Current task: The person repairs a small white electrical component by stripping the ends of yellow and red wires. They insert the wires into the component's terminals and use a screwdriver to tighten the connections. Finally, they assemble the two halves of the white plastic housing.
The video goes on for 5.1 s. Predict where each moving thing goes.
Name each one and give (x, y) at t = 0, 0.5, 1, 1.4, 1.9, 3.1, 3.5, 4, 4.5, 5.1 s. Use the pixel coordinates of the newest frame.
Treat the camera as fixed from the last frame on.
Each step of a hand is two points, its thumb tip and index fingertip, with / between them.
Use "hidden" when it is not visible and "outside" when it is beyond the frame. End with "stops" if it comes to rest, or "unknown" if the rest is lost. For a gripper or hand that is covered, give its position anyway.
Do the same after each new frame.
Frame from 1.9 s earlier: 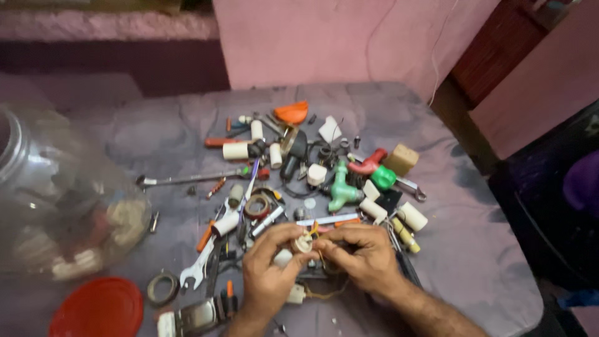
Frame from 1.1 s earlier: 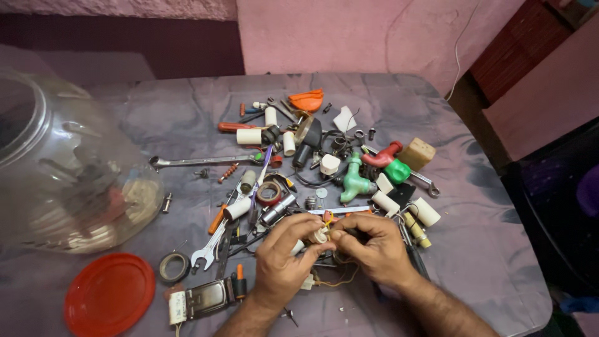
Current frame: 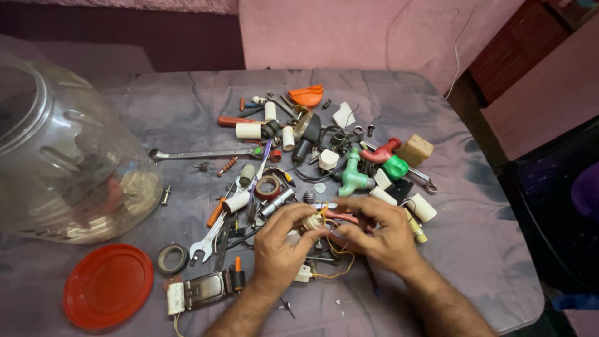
left hand: (324, 231)/(311, 209) (325, 235)/(313, 213) (327, 236)/(314, 214) (327, 236)/(316, 215) (326, 239)/(318, 215) stops
right hand: (344, 227)/(342, 200) (352, 226)/(348, 218) (353, 226)/(344, 215) (354, 227)/(345, 217) (356, 225)/(345, 219) (358, 225)/(346, 220) (358, 225)/(347, 220) (356, 226)/(345, 220) (354, 232)/(344, 218) (355, 233)/(345, 223)

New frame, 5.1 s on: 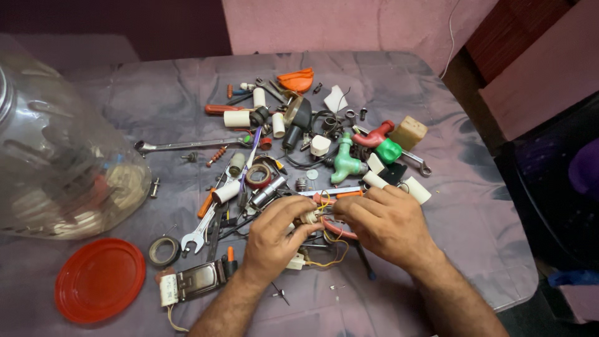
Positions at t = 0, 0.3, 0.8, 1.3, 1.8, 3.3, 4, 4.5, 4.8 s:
right hand: (348, 218)/(338, 208) (347, 218)/(337, 210) (338, 221)/(341, 207) (339, 219)/(340, 210) (339, 223)/(341, 211) (338, 223)/(341, 208) (337, 226)/(339, 205) (337, 215)/(338, 201) (337, 215)/(337, 201)

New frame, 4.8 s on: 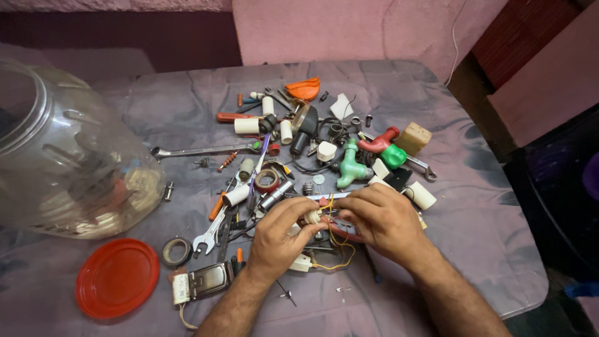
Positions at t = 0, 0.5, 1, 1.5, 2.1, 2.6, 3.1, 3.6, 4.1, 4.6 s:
white round terminal piece: (313, 216) (316, 217) (313, 217) (314, 216) (315, 217) (316, 218) (304, 210) (295, 205) (312, 212) (314, 212)
small dark screwdriver: (335, 213) (347, 216) (340, 216) (341, 218) (347, 220) (342, 227) (333, 243) (324, 258) (338, 228) (350, 223)
yellow and red wires with white switch: (342, 263) (341, 261) (333, 264) (336, 265) (339, 265) (339, 262) (337, 262) (315, 263) (338, 262) (341, 269)
left hand: (323, 226)/(315, 204) (324, 228)/(319, 203) (323, 227)/(315, 202) (324, 226)/(316, 202) (325, 226)/(318, 204) (327, 229)/(319, 203) (316, 217)/(304, 198) (306, 210)/(296, 192) (320, 225)/(313, 200) (317, 220)/(320, 201)
right hand: (341, 216)/(341, 201) (339, 219)/(336, 210) (336, 219)/(331, 208) (336, 220)/(332, 208) (334, 220)/(329, 213) (337, 217)/(332, 208) (339, 224)/(341, 217) (332, 258)/(321, 252) (339, 226)/(327, 202) (335, 223)/(331, 215)

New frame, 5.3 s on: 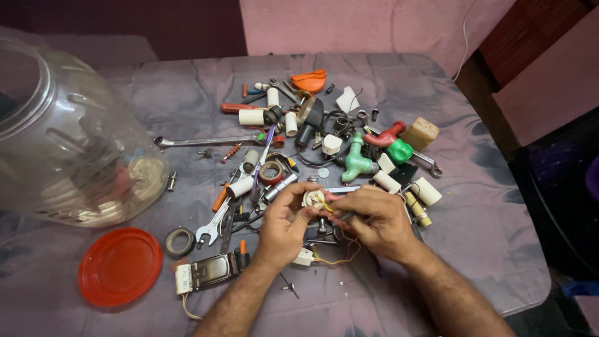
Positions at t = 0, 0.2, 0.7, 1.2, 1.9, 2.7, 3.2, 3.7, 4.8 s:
white round terminal piece: (314, 199) (299, 189) (255, 178) hidden hidden (302, 209) (294, 204) stops
white plastic housing cap: hidden hidden (310, 205) (313, 205) (317, 197) (320, 195) (315, 196) (314, 195) (322, 197)
small dark screwdriver: (348, 216) (358, 212) (352, 213) (345, 214) hidden hidden hidden hidden (336, 204)
left hand: (315, 205)/(319, 189) (300, 193)/(307, 178) (248, 173)/(261, 168) (317, 223)/(310, 191) (321, 209)/(313, 186) (326, 207)/(318, 184) (318, 203)/(318, 186) (320, 204)/(316, 183) (321, 207)/(313, 188)
right hand: (343, 215)/(334, 203) (353, 207)/(341, 198) (355, 187)/(353, 180) (336, 222)/(333, 194) (355, 202)/(351, 188) (352, 203)/(342, 188) (349, 201)/(344, 191) (344, 202)/(339, 197) (336, 208)/(339, 188)

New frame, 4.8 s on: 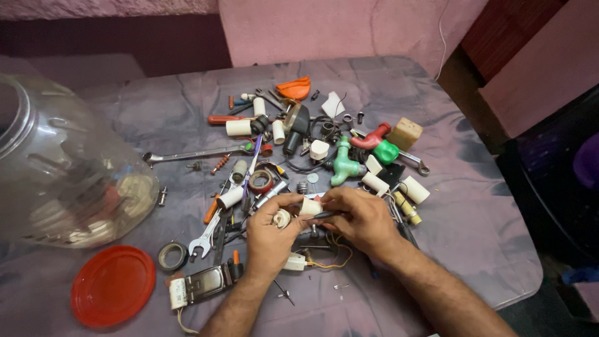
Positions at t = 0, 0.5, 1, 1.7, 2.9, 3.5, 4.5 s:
white plastic housing cap: (311, 208) (308, 205) (320, 202) (331, 193) (326, 199) (319, 207) hidden
small dark screwdriver: (324, 214) (337, 212) (339, 207) (343, 200) hidden (348, 216) (337, 224)
right hand: (324, 218)/(326, 198) (341, 211)/(331, 199) (330, 220)/(324, 193) (340, 204)/(331, 182) (338, 202)/(331, 182) (323, 217)/(323, 197) (313, 217)/(318, 199)

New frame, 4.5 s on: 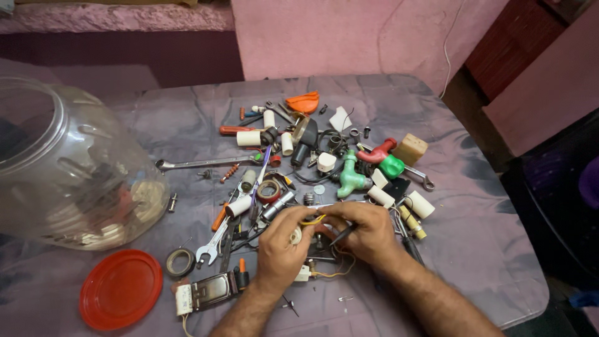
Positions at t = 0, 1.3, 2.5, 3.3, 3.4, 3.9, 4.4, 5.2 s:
white round terminal piece: (295, 236) (289, 234) (300, 247) (303, 249) (304, 249) (305, 250) hidden hidden
small dark screwdriver: (343, 235) (351, 247) (360, 243) (361, 238) (360, 236) (356, 238) (358, 233) (361, 231)
left hand: (312, 225)/(309, 209) (313, 222)/(314, 219) (324, 236)/(321, 230) (322, 236)/(324, 224) (316, 235)/(322, 223) (314, 228)/(320, 232) (319, 232)/(317, 224) (318, 231)/(317, 220)
right hand: (320, 228)/(325, 210) (330, 235)/(326, 213) (336, 240)/(338, 226) (339, 230)/(337, 223) (336, 237)/(336, 224) (336, 236)/(336, 224) (340, 225)/(336, 221) (340, 225)/(337, 220)

